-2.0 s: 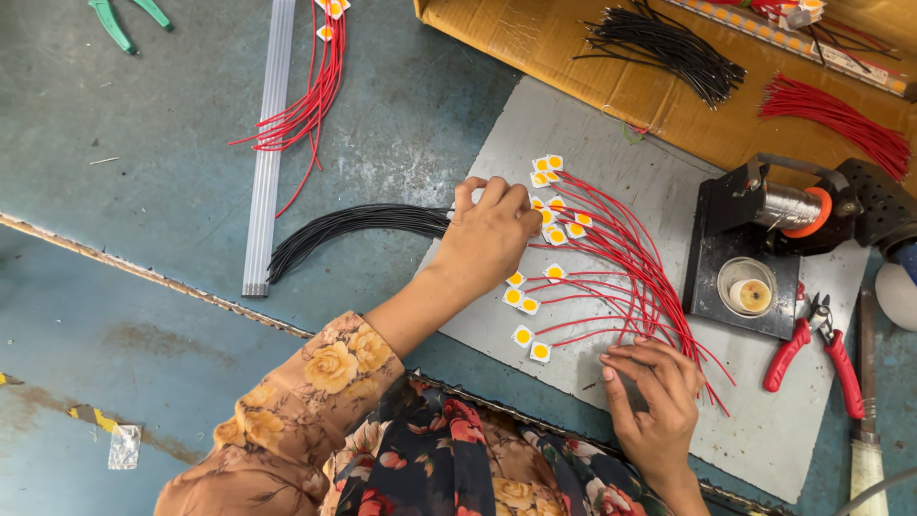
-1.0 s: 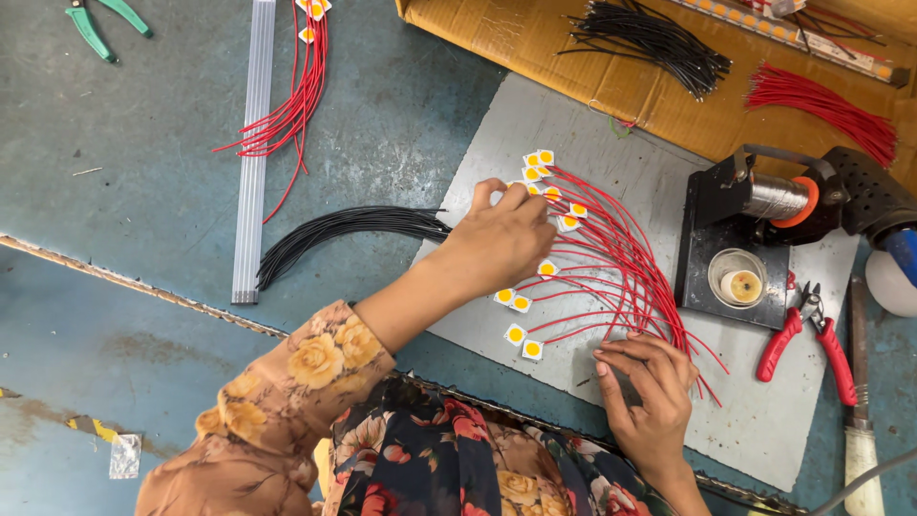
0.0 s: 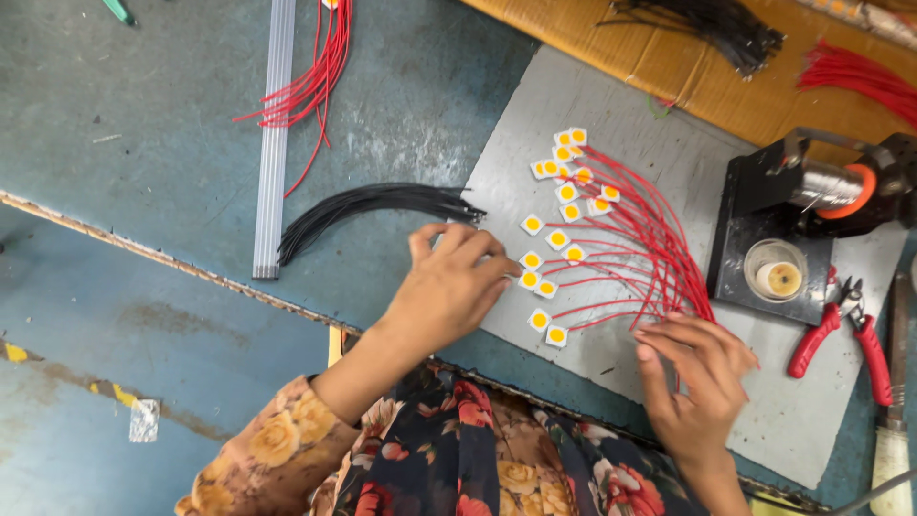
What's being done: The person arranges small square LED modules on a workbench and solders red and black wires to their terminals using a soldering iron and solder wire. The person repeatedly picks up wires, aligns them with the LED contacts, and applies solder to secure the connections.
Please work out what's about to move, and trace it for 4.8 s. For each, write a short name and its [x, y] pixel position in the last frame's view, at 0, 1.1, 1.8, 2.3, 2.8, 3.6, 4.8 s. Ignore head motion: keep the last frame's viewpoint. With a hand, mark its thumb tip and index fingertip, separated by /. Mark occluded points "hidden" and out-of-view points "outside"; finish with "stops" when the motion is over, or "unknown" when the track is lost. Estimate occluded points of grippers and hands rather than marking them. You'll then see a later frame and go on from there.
blue-handled soldering iron: hidden hidden hidden hidden [889, 323] [873, 423] [758, 432]
black wire: hidden hidden [426, 84] [491, 214] [540, 311] hidden [432, 324]
left hand: [502, 278]/[510, 266] [444, 236]/[445, 215] [430, 110]/[424, 102] [532, 334]/[540, 315] [527, 320]/[522, 310] [514, 229]/[503, 226] [540, 362]/[534, 353]
right hand: [639, 342]/[642, 333] [871, 335]/[849, 321] unknown

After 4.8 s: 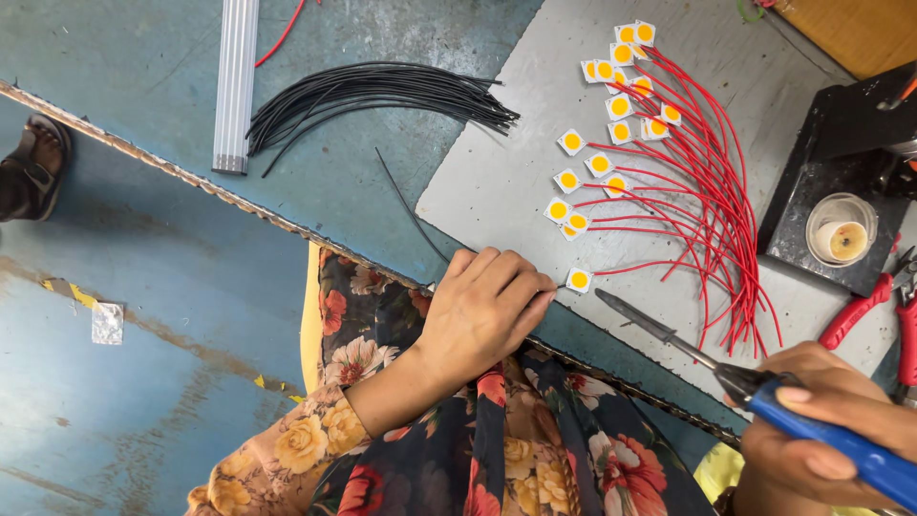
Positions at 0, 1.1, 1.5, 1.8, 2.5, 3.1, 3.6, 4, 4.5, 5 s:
blue-handled soldering iron: [774, 398] [721, 390] [705, 382] [719, 382] [718, 375] [709, 374] [703, 373] [707, 377] [751, 373] [813, 378]
black wire: [427, 236] [411, 242] [408, 243] [410, 244] [407, 248] [409, 249] [403, 252] [402, 253] [405, 253] [391, 265]
left hand: [551, 298]/[546, 288] [546, 299]/[535, 293] [545, 295]/[531, 291] [546, 297]/[530, 290] [545, 292]/[527, 289] [543, 293]/[528, 289] [541, 292]/[527, 289] [540, 291]/[526, 288] [543, 293]/[529, 289] [549, 291]/[534, 266]
right hand: [826, 426]/[841, 385] [730, 402]/[740, 369] [701, 411]/[709, 364] [728, 399]/[736, 364] [723, 381]/[725, 356] [712, 377]/[709, 354] [703, 389]/[704, 354] [706, 407]/[708, 366] [743, 375]/[753, 354] [826, 391]/[804, 377]

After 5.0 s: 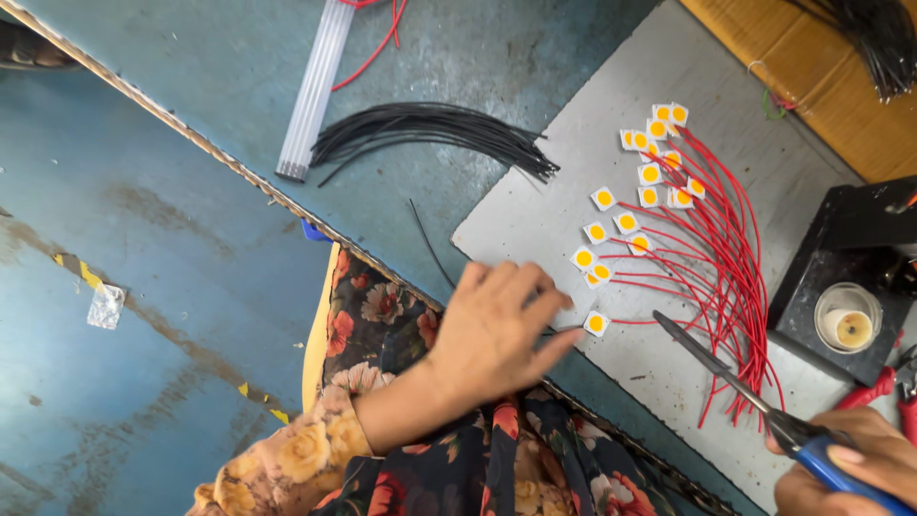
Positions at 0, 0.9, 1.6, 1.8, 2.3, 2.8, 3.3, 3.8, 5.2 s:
blue-handled soldering iron: [814, 450] [872, 450] [869, 462] [865, 463] [862, 468] [762, 436] [722, 416] [715, 414] [814, 448]
black wire: [447, 281] [515, 349] stops
black wire: hidden [552, 206] [492, 254] [492, 257] [496, 250] [452, 245] [452, 243] [452, 244] [454, 251]
square LED module with red lead: [593, 280] [593, 280] [593, 280] [597, 289] [594, 298] [591, 307] stops
left hand: [573, 330]/[562, 303] [580, 218]/[576, 205] [575, 324]/[594, 307] [587, 330]/[590, 316] [587, 318]/[599, 298] [556, 306]/[561, 293] [553, 305]/[561, 293] [552, 307]/[559, 292] [590, 299]/[592, 276]
right hand: [827, 464]/[804, 449] outside/[880, 462] outside/[895, 469] [913, 492]/outside outside/[865, 481] [804, 469]/[797, 421] [709, 423]/[725, 385] [696, 422]/[717, 384] [875, 473]/[856, 451]

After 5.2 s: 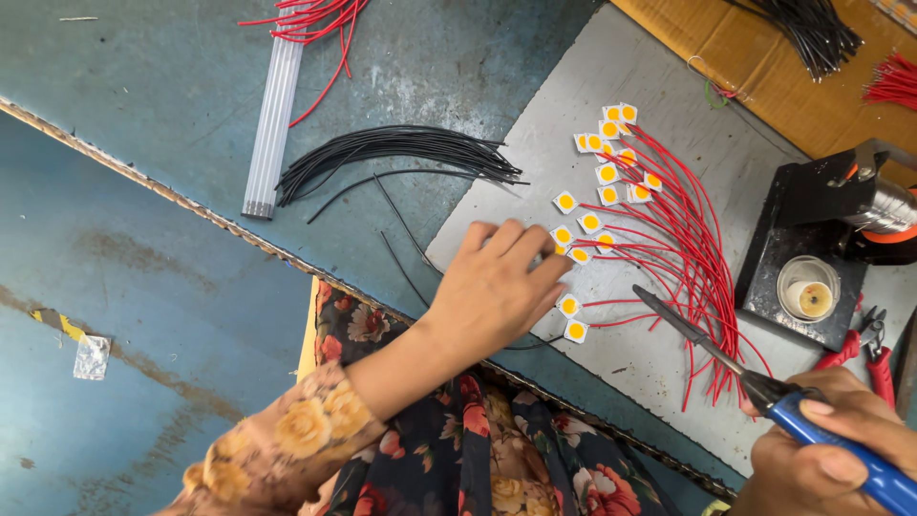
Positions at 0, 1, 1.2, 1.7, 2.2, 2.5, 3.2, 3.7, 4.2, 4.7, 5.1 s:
blue-handled soldering iron: [788, 409] [819, 423] [818, 423] [737, 388] [708, 377] [708, 374] [683, 364] [666, 367] [670, 364] [722, 368] [738, 373]
black wire: [415, 171] [410, 170] [404, 183] [430, 245] [427, 246] [429, 247] stops
square LED module with red lead: [579, 255] [560, 279] stops
left hand: [559, 291]/[557, 269] [524, 184]/[520, 175] [531, 220]/[530, 212] [538, 286]/[532, 275] [536, 286]/[531, 275] [537, 291]/[533, 279] [534, 288]/[532, 274] [529, 283]/[522, 275] stops
right hand: [844, 425]/[827, 406] [877, 428]/[833, 442] [888, 457]/[850, 426] [760, 412]/[766, 361] [716, 391]/[721, 347] [709, 386]/[716, 345] [654, 361]/[675, 328] [625, 357]/[649, 328] [629, 353]/[651, 327] [713, 376]/[732, 338] [747, 384]/[753, 349]

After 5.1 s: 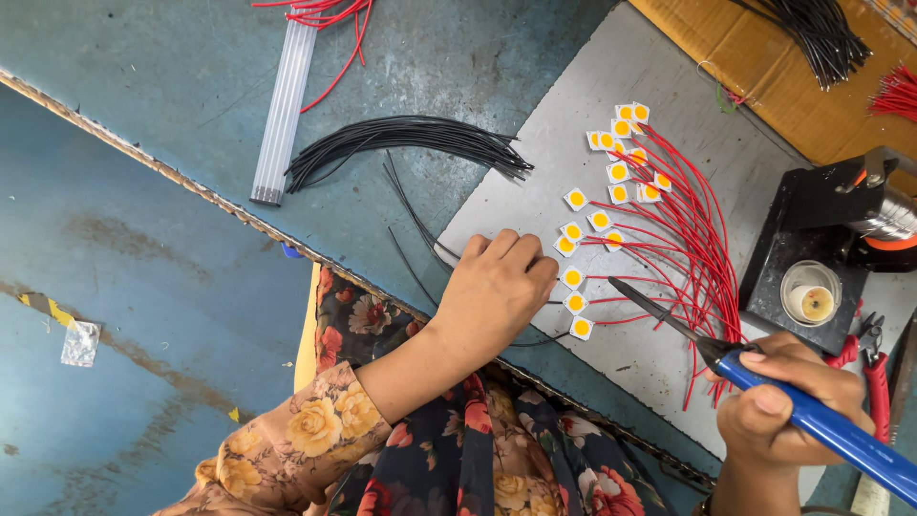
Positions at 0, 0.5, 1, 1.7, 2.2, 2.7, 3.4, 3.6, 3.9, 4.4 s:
blue-handled soldering iron: [757, 378] [793, 391] [805, 388] [815, 388] [810, 392] [741, 373] [707, 354] [706, 353] [706, 356] [685, 352]
black wire: [449, 251] [532, 288] stops
black wire: hidden hidden hidden [513, 149] [537, 166] [443, 229] [426, 238] stops
square LED module with red lead: [565, 245] [567, 251] [568, 257] [565, 264] stops
left hand: [547, 282]/[538, 278] [552, 279]/[541, 265] [558, 256]/[561, 243] [491, 158]/[486, 147] [510, 180]/[508, 172] [533, 275]/[532, 265] [528, 276]/[530, 267] stops
right hand: [769, 390]/[770, 355] [839, 416]/[830, 383] [848, 409]/[831, 391] [869, 417]/[836, 395] [862, 420]/[837, 391] [763, 396]/[762, 348] [673, 350]/[685, 315] [674, 352]/[688, 315] [671, 352]/[685, 315] [642, 345]/[663, 318]

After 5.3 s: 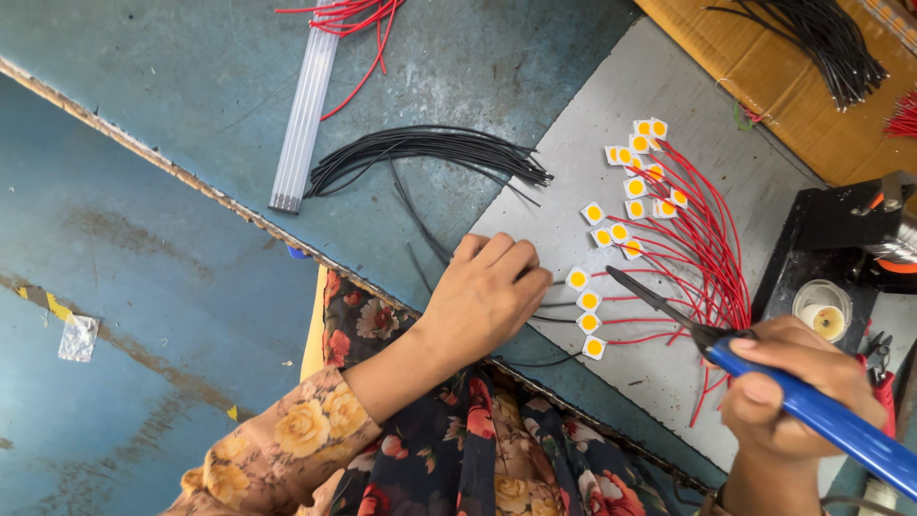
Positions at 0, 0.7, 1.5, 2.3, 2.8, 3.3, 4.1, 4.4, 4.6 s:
blue-handled soldering iron: [757, 370] [826, 415] [838, 422] [833, 420] [774, 350] [727, 327] [710, 329] [709, 332] [700, 332]
black wire: [444, 252] [534, 283] stops
black wire: [479, 169] [552, 205] [496, 204] [474, 205] [449, 230] stops
square LED module with red lead: [602, 236] [602, 236] [619, 243] [577, 257] stops
left hand: [542, 293]/[541, 285] [540, 206]/[539, 192] [608, 252]/[620, 234] [581, 254]/[583, 239] [549, 260]/[547, 252] [545, 262]/[539, 253] [539, 262]/[539, 252] stops
right hand: [748, 383]/[762, 341] [876, 445]/[854, 411] [887, 452]/[862, 416] [889, 456]/[860, 416] [772, 364]/[773, 322] [689, 318]/[694, 293] [666, 319]/[682, 298] [663, 320]/[681, 298] [653, 325]/[674, 301]

